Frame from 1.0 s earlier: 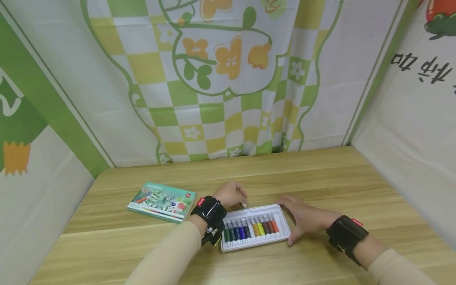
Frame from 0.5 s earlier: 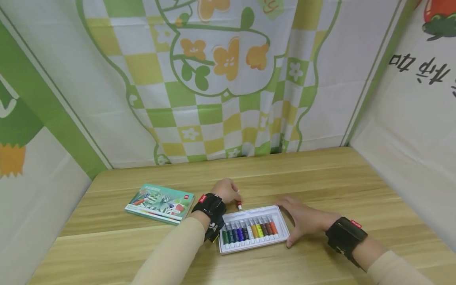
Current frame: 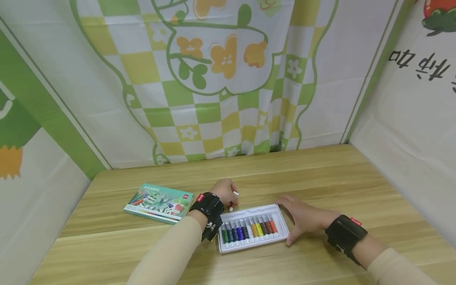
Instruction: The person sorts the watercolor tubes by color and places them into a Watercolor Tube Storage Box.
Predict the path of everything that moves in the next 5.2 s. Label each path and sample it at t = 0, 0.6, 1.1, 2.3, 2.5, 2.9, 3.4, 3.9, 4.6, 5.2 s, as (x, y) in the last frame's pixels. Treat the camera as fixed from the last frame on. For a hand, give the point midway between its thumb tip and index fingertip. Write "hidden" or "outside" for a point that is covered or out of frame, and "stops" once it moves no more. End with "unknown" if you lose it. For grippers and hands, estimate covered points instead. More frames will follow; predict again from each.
red watercolor tube: (232, 204) (237, 198) (251, 199) (277, 222) (277, 223) stops
left hand: (230, 197) (234, 189) (245, 188) (270, 211) (270, 211) (269, 216) (270, 222) (272, 222) (268, 216) (218, 231)

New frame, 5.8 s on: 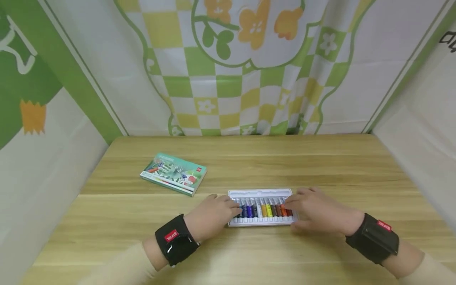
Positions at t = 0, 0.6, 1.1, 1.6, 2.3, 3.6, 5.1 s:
red watercolor tube: (289, 212) (289, 212) (289, 212) hidden hidden (277, 239) (260, 234)
white tray of watercolor tubes: (261, 207) (261, 207) (261, 207) (261, 207) (260, 207) (264, 217) (263, 210)
left hand: (229, 213) (243, 215) (225, 211) (235, 212) (242, 220) (231, 189) (231, 195)
right hand: (278, 216) (271, 213) (281, 209) (280, 210) (272, 214) (269, 204) (268, 203)

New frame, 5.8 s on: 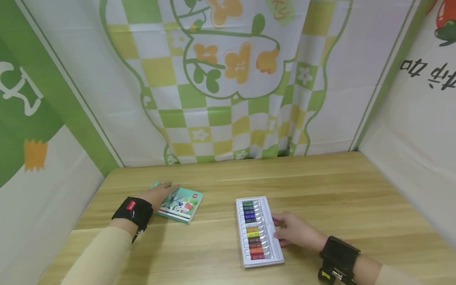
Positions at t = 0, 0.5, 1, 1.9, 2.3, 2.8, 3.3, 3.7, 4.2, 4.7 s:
red watercolor tube: (257, 256) (258, 257) (262, 263) (265, 269) (267, 274) (267, 275) (272, 273) (263, 267) (263, 267) (257, 247)
white tray of watercolor tubes: (259, 231) (260, 231) (261, 237) (262, 240) (262, 245) (262, 245) (264, 244) (259, 238) (258, 237) (253, 225)
teal illustrated watercolor box: (173, 201) (179, 200) (199, 193) (224, 188) (235, 187) (240, 189) stops
left hand: (164, 195) (171, 195) (195, 191) (222, 188) (233, 190) (238, 192) stops
right hand: (265, 224) (266, 224) (267, 228) (267, 232) (269, 236) (268, 236) (269, 235) (265, 232) (268, 246) (262, 230)

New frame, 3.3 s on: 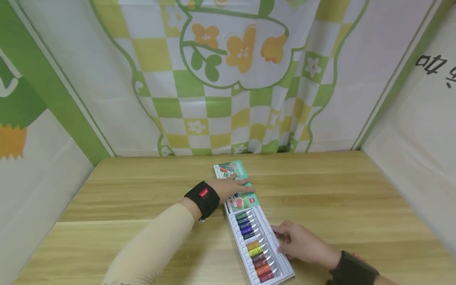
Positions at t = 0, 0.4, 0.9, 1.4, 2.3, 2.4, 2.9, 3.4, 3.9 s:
red watercolor tube: (267, 276) (259, 270) (258, 271) (252, 248) (247, 229) (247, 225) (242, 212) hidden hidden
white tray of watercolor tubes: (260, 245) (255, 239) (255, 239) (249, 226) (247, 220) (247, 219) (244, 214) (242, 212) hidden
right hand: (266, 236) (262, 233) (265, 248) (259, 231) (256, 223) (257, 224) (253, 214) (252, 207) (251, 207)

